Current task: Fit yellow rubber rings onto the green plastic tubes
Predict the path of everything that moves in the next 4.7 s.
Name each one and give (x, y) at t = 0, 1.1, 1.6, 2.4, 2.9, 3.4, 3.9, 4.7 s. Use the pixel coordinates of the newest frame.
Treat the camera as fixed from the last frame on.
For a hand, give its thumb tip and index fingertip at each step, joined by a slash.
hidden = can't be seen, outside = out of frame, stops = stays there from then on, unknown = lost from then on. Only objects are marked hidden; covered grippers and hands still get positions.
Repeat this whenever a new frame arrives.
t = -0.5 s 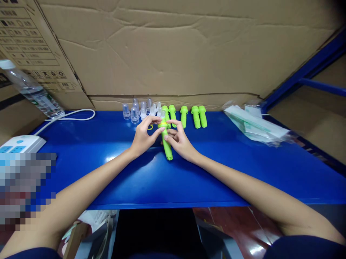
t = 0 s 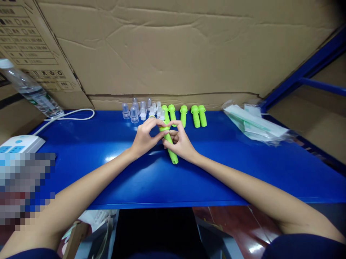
green plastic tube: (170, 145) (174, 144) (173, 142) (171, 139) (168, 140) (169, 139) (170, 129) (169, 136)
yellow rubber ring: (165, 129) (169, 127) (169, 126) (167, 125) (167, 124) (165, 125) (165, 121) (166, 123)
left hand: (168, 131)/(166, 128) (166, 130)/(164, 126) (167, 130)/(163, 125) (164, 129)/(163, 126) (164, 128)/(160, 119) (161, 132)/(166, 118) (163, 126)/(163, 116) (164, 128)/(163, 125)
right hand: (162, 141)/(167, 128) (164, 136)/(168, 127) (164, 135)/(172, 127) (165, 131)/(164, 126) (159, 139)/(162, 128) (161, 139)/(165, 118) (165, 131)/(172, 120) (168, 132)/(169, 124)

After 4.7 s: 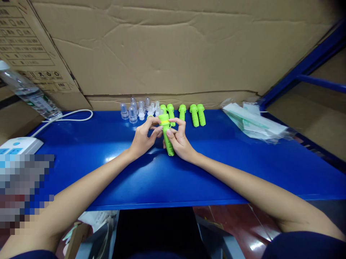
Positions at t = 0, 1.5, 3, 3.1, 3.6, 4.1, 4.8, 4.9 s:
green plastic tube: (167, 135) (167, 136) (166, 137) (166, 137) (158, 138) (163, 138) (165, 137) (166, 137)
right hand: (166, 131)/(168, 124) (165, 131)/(167, 119) (164, 131)/(165, 121) (164, 131)/(164, 120) (160, 135)/(161, 132) (164, 133)/(162, 117) (169, 128)/(159, 121) (165, 133)/(158, 122)

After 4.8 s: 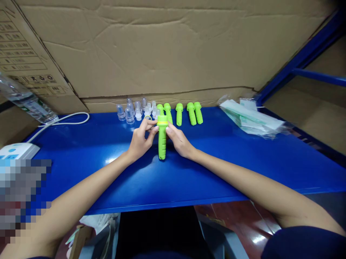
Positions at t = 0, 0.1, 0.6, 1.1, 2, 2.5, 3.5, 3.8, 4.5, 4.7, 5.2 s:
green plastic tube: (162, 137) (163, 137) (159, 138) (161, 140) (168, 137) (168, 137) (166, 139) (167, 140) (167, 140) (166, 137) (168, 132)
yellow rubber ring: (163, 123) (164, 124) (168, 128) (168, 128) (167, 123) (164, 125) (162, 125) (163, 126) (163, 125) (161, 124) (165, 120)
left hand: (159, 128)/(158, 125) (160, 129)/(159, 124) (162, 131)/(167, 127) (163, 132)/(164, 126) (162, 132)/(163, 126) (161, 130)/(157, 126) (161, 130)/(157, 129) (161, 130)/(160, 127) (161, 130)/(155, 130) (160, 129)/(154, 129) (160, 129)/(160, 122)
right hand: (165, 128)/(155, 122) (161, 133)/(155, 123) (163, 132)/(154, 130) (154, 143)/(153, 130) (156, 139)/(161, 120) (161, 137)/(162, 115) (158, 135)/(164, 126) (159, 135)/(162, 126) (157, 136)/(167, 126) (158, 135)/(166, 123) (162, 129)/(164, 116)

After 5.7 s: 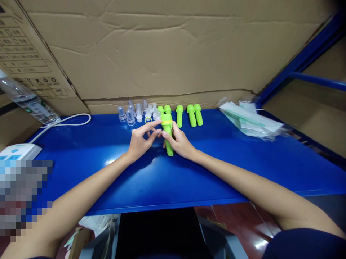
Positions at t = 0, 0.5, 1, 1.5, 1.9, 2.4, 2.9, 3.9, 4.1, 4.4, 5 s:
green plastic tube: (168, 135) (165, 140) (169, 142) (169, 140) (168, 140) (168, 140) (168, 141) (168, 145) (168, 145) (169, 142) (164, 135)
yellow rubber ring: (167, 122) (163, 125) (164, 128) (167, 127) (167, 126) (167, 126) (168, 128) (164, 130) (164, 130) (164, 127) (162, 122)
left hand: (161, 131)/(162, 122) (161, 130)/(161, 127) (163, 132)/(161, 128) (164, 133)/(161, 121) (163, 132)/(160, 122) (163, 132)/(160, 124) (164, 133)/(164, 129) (163, 133)/(166, 130) (164, 133)/(166, 130) (163, 132)/(162, 127) (157, 128)/(156, 122)
right hand: (160, 133)/(161, 127) (159, 136)/(159, 133) (158, 140)/(158, 133) (161, 136)/(157, 130) (160, 136)/(158, 130) (158, 139)/(157, 128) (160, 138)/(156, 134) (158, 141)/(157, 134) (159, 140)/(158, 133) (159, 139)/(160, 126) (158, 138)/(165, 119)

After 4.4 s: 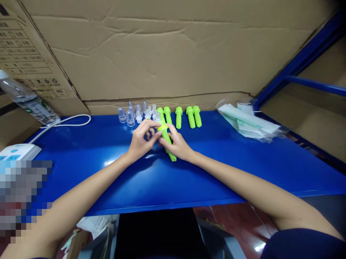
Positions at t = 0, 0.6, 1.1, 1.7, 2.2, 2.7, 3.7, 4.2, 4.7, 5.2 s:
green plastic tube: (168, 142) (164, 136) (164, 137) (165, 138) (165, 135) (165, 134) (166, 134) (161, 129) (161, 134) (151, 128)
yellow rubber ring: (163, 128) (161, 123) (162, 126) (163, 127) (163, 127) (164, 134) (166, 134) (157, 123) (157, 122) (145, 117)
left hand: (162, 133)/(161, 128) (156, 129)/(155, 123) (156, 128)/(155, 127) (161, 132)/(158, 128) (160, 132)/(160, 117) (166, 139)/(167, 124) (167, 137)/(166, 126) (159, 125)/(156, 135) (157, 122)/(155, 124) (142, 113)/(146, 125)
right hand: (158, 140)/(159, 127) (157, 139)/(165, 120) (156, 142)/(166, 125) (157, 142)/(167, 127) (158, 140)/(165, 122) (161, 137)/(157, 131) (161, 137)/(158, 132) (160, 136)/(158, 130) (159, 138)/(157, 123) (155, 149)/(151, 132)

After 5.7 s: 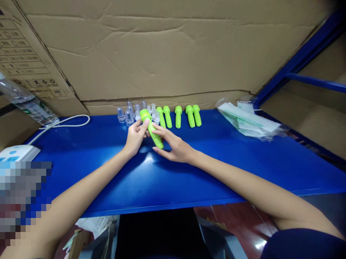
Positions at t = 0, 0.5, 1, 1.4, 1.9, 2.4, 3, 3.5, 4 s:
green plastic tube: (152, 129) (153, 127) (152, 127) (155, 123) (173, 104) (181, 112) (178, 116) (176, 119) (175, 118)
yellow rubber ring: (146, 117) (147, 116) (145, 115) (147, 113) (167, 96) (177, 104) (174, 110) stops
left hand: (151, 120)/(150, 126) (149, 120)/(151, 126) (149, 119)/(150, 123) (151, 121)/(150, 115) (151, 128)/(154, 118) (152, 131)/(159, 127) (153, 131)/(159, 130) stops
right hand: (155, 150)/(149, 132) (159, 145)/(152, 129) (159, 144)/(152, 123) (162, 137)/(155, 121) (179, 117)/(175, 109) (181, 120)/(182, 122) (177, 123)/(179, 122) (172, 125)/(176, 116) (172, 127)/(174, 118)

